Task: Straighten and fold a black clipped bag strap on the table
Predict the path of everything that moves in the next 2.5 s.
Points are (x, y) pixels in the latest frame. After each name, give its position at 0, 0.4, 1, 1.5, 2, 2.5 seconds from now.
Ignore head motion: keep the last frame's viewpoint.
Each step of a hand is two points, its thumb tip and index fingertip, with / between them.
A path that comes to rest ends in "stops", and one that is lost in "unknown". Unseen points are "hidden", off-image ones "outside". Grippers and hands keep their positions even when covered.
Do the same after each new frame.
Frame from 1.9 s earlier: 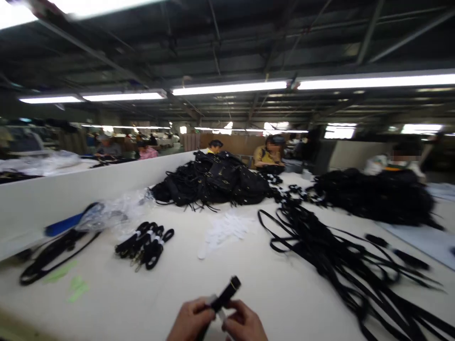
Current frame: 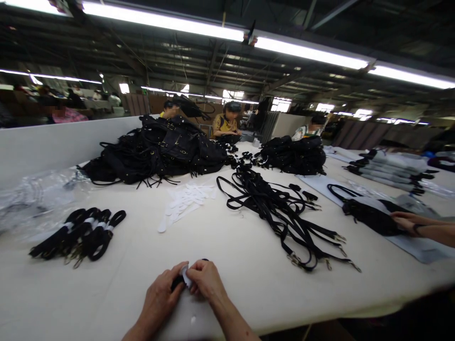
left hand: (178, 282)/(185, 264) (178, 283)/(185, 263) (178, 282)/(185, 262) (179, 282)/(185, 260) (177, 283)/(179, 253) (177, 284)/(184, 259)
right hand: (190, 274)/(188, 275) (190, 276)/(188, 278) (188, 269)/(186, 273) (189, 271)/(188, 255) (185, 262)/(182, 271) (188, 273)/(183, 276)

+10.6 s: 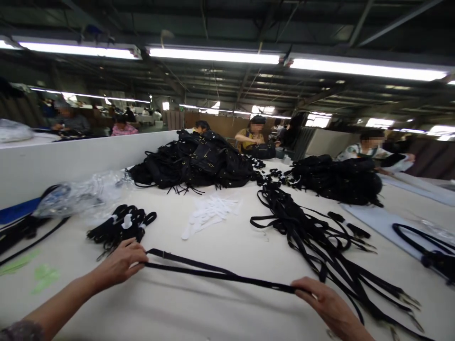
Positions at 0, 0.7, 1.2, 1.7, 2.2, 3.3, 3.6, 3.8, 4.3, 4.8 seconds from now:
black strap with metal clips: (219, 275) (229, 286) (223, 271) (213, 277) (215, 279) (214, 280) (215, 280) (215, 282) (216, 284) (215, 285)
left hand: (144, 265)/(148, 265) (171, 280)/(178, 265) (163, 260)/(162, 257) (151, 261)/(148, 266) (148, 260)/(150, 260) (139, 276)/(139, 276) (143, 275)/(150, 259) (155, 270)/(158, 257) (204, 290)/(210, 267) (236, 292)/(240, 288)
right hand: (294, 289)/(289, 289) (285, 297)/(277, 294) (285, 294)/(278, 289) (282, 291)/(277, 285) (280, 291)/(277, 284) (282, 291)/(277, 285) (284, 292)/(279, 288) (283, 295)/(278, 291) (280, 297)/(279, 297) (282, 299)/(279, 299)

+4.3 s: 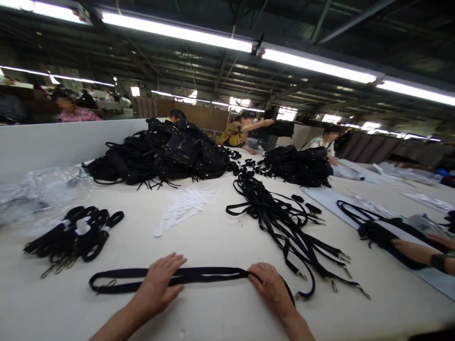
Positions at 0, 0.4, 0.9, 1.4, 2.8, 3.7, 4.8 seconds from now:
black strap with metal clips: (191, 275) (189, 276) (197, 271) (191, 270) (201, 268) stops
left hand: (177, 283)/(184, 259) (211, 279)/(214, 274) (178, 273)/(181, 272) (149, 271)/(152, 272) (84, 296)/(87, 291) (78, 311)/(93, 301) (79, 327)/(81, 324)

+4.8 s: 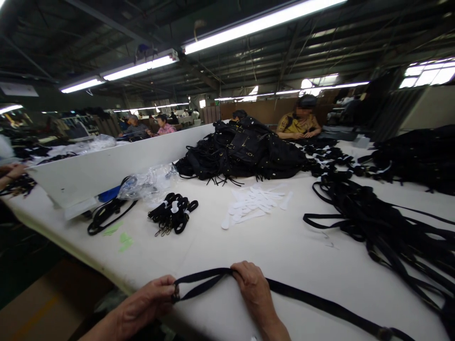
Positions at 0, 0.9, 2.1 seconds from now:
left hand: (174, 288)/(175, 286) (156, 258)/(163, 254) (183, 265)/(172, 267)

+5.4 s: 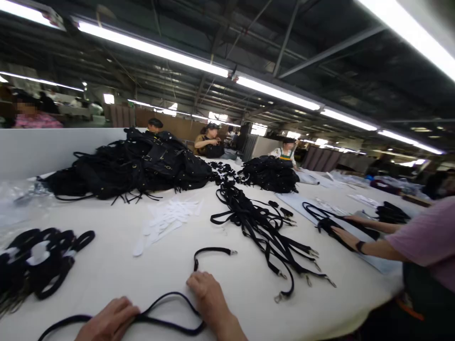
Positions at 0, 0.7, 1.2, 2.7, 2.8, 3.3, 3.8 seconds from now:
black strap with metal clips: (160, 313) (165, 303) (166, 304) (171, 301) (170, 301) (157, 301) (163, 300)
left hand: (134, 315)/(141, 311) (155, 301)/(161, 306) (156, 304)/(161, 307) (159, 301)/(165, 301) (159, 301)/(166, 300) (115, 309)/(122, 303) (139, 311)/(147, 291)
right hand: (199, 286)/(189, 285) (198, 301)/(188, 310) (188, 321)/(188, 313) (201, 307)/(197, 285) (194, 302)/(187, 289) (192, 295)/(186, 292) (193, 296)/(187, 294)

